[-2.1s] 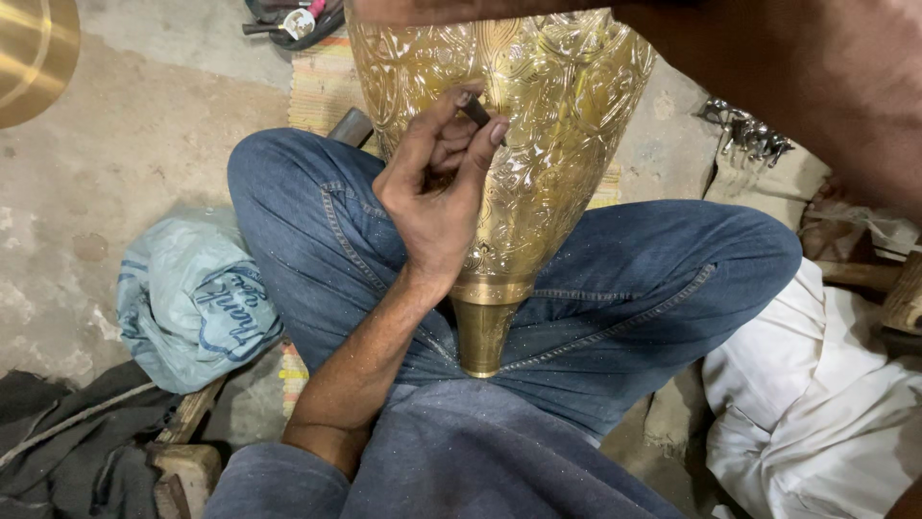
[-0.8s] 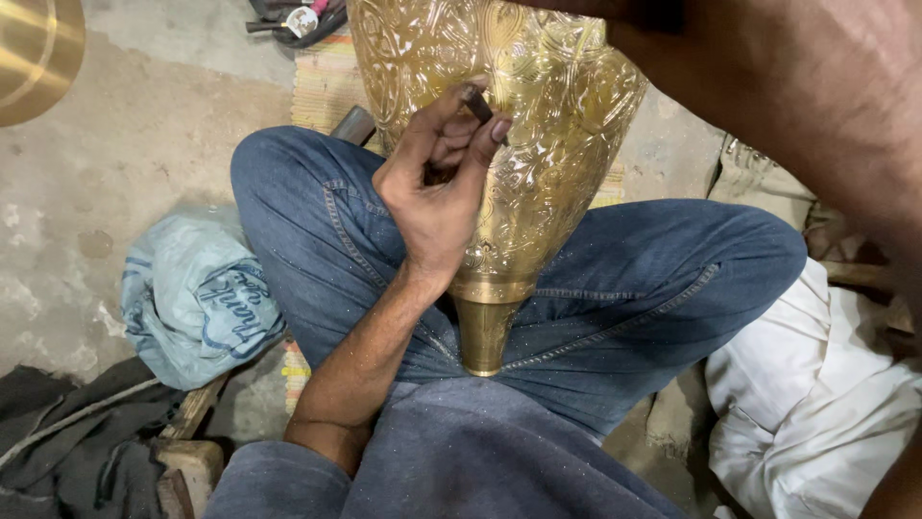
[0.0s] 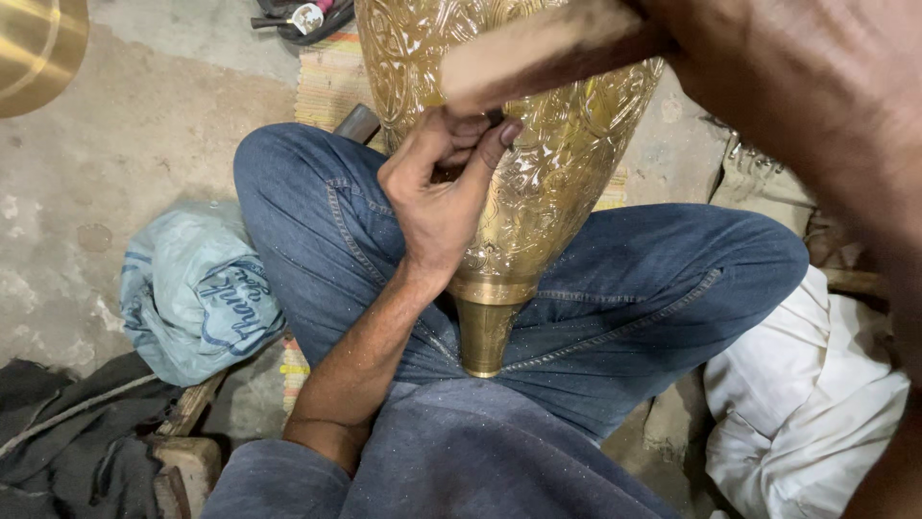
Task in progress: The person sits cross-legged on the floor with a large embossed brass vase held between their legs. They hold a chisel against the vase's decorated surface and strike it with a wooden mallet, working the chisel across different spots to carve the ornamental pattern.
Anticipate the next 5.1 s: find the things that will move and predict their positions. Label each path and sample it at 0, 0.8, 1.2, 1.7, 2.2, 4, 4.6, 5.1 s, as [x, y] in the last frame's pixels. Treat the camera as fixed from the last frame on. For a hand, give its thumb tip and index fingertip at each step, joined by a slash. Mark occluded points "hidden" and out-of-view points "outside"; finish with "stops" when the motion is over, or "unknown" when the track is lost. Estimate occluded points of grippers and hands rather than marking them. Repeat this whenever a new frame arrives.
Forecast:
small dark metal chisel: [496, 118] [497, 106] [500, 114] [503, 119] [502, 117] [498, 117] [515, 97] [512, 90]
wooden mallet stick: [562, 49] [560, 15] [564, 50] [568, 54] [568, 53] [608, 8] [643, 41] hidden
left hand: [505, 132]/[486, 103] [508, 135]/[489, 100] [511, 133]/[493, 102] [510, 134]/[494, 105] [509, 136]/[493, 106] [495, 141]/[491, 105] [513, 124]/[505, 77] [514, 120]/[504, 66]
right hand: [649, 20]/[668, 21] [646, 27]/[673, 22] [656, 37]/[676, 20] [656, 35]/[669, 15] [653, 38]/[673, 26] [633, 58]/[647, 18] [669, 36]/[677, 1] [695, 26]/[709, 11]

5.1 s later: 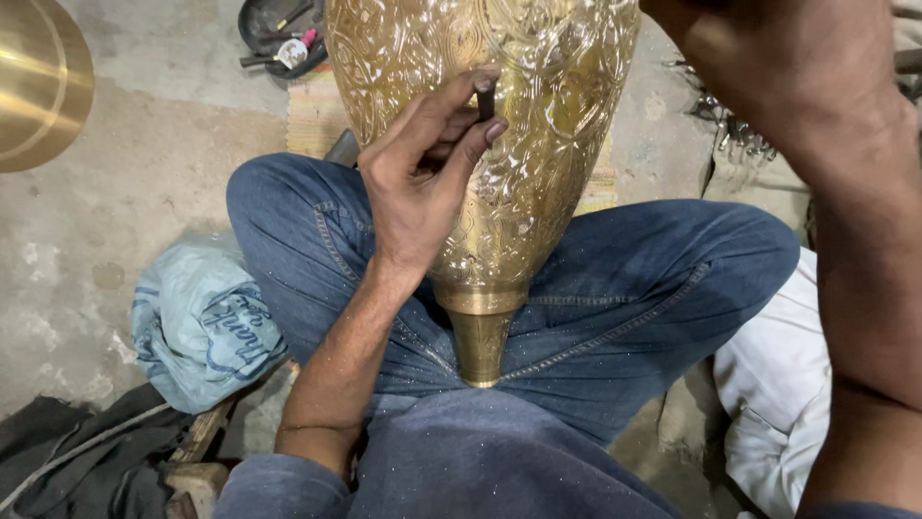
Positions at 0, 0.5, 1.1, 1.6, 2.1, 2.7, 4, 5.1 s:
wooden mallet stick: hidden hidden [551, 48] hidden hidden [542, 32] [579, 20] [526, 30]
left hand: [490, 131]/[475, 82] [494, 130]/[476, 90] [496, 133]/[478, 103] [498, 128]/[478, 90] [498, 130]/[479, 97] [498, 129]/[481, 102] [494, 136]/[482, 105] [485, 120]/[459, 97]
right hand: [657, 26]/[670, 11] [628, 33]/[656, 16] [647, 39]/[647, 11] [636, 35]/[650, 25] unknown

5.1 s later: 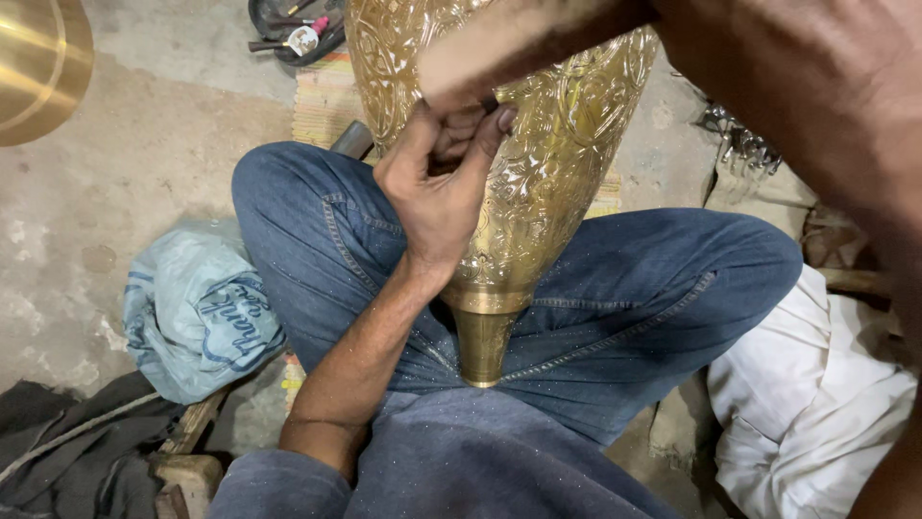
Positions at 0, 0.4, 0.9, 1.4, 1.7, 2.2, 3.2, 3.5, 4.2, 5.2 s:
small dark metal chisel: [491, 105] [489, 97] [490, 93] [491, 93] [491, 98] [493, 98] [488, 98] [488, 97] [491, 110] [472, 113]
wooden mallet stick: [545, 32] hidden hidden hidden [561, 34] [561, 36] hidden hidden [563, 53] hidden
left hand: [499, 119]/[475, 95] [502, 120]/[472, 86] [503, 116]/[476, 80] [503, 116]/[477, 79] [501, 115]/[480, 81] [503, 115]/[480, 80] [502, 123]/[472, 77] [497, 124]/[468, 79] [497, 119]/[473, 79] [478, 126]/[455, 89]

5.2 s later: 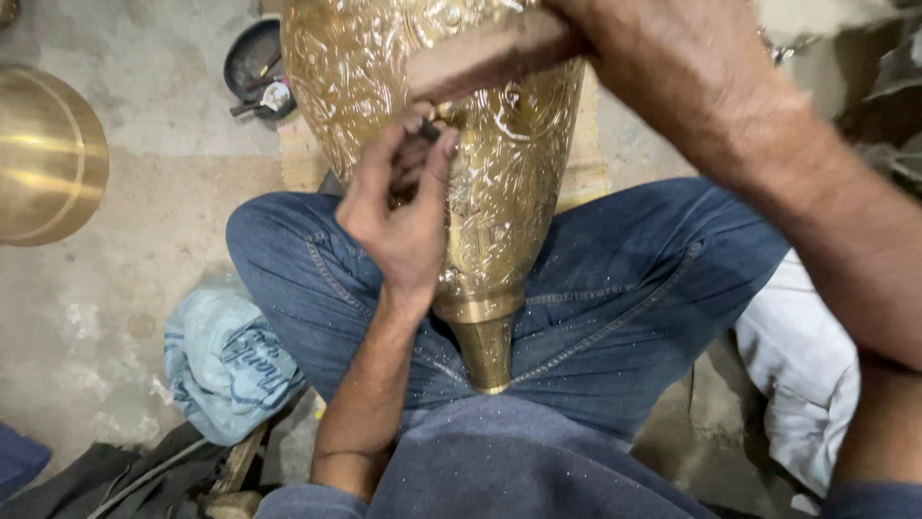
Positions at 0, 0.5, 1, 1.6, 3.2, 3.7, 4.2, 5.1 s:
small dark metal chisel: [431, 130] [427, 129] [431, 127] [431, 119] [437, 122] [443, 124] [449, 133] [453, 120]
wooden mallet stick: hidden hidden hidden hidden [441, 50] hidden hidden [604, 29]
left hand: [441, 141]/[409, 111] [439, 140]/[412, 126] [445, 136]/[417, 121] [449, 138]/[417, 115] [453, 140]/[426, 120] [456, 141]/[425, 117] [457, 143]/[427, 115] [467, 143]/[438, 108]

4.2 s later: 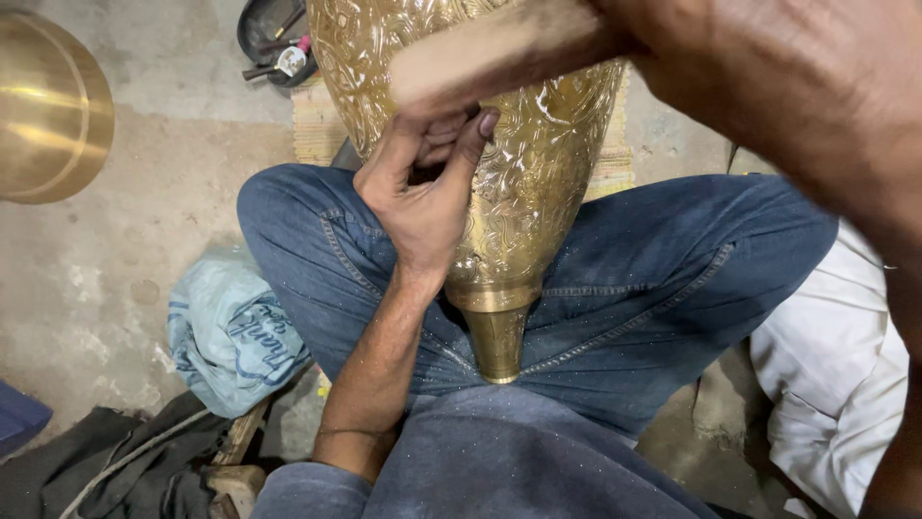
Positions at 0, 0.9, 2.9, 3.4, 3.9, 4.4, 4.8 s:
small dark metal chisel: [474, 112] [479, 99] [487, 68] [503, 89] [497, 76] [500, 83] [504, 72]
wooden mallet stick: hidden [652, 8] outside outside outside [527, 21] outside
left hand: [481, 123]/[453, 92] [492, 124]/[465, 85] [491, 97]/[475, 49] [504, 111]/[495, 64] [498, 113]/[486, 63] [497, 110]/[484, 74] [502, 107]/[492, 56]

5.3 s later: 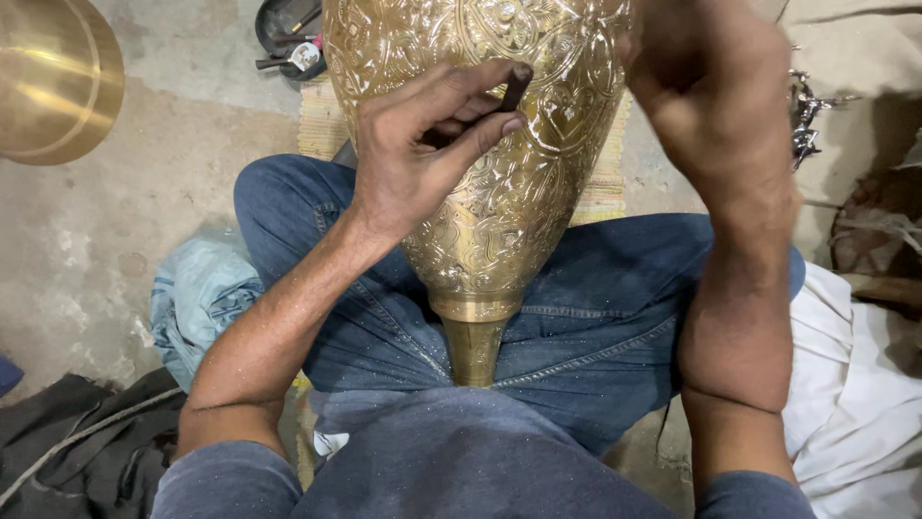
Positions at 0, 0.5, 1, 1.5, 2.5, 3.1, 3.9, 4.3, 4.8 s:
wooden mallet stick: [670, 36] [614, 45] [668, 52] [714, 46] [674, 48] [632, 45] [787, 72] [841, 43] [723, 24]
left hand: [506, 127]/[502, 88] [512, 129]/[504, 94] [514, 125]/[512, 87] [514, 123]/[514, 67] stops
right hand: [636, 42]/[662, 39] [640, 64]/[666, 51] [639, 55]/[664, 39] [648, 60]/[677, 49] [628, 57]/[649, 51] [654, 57]/[674, 51] [771, 41]/[774, 44] [780, 29]/[792, 30] [687, 15]/[706, 29]

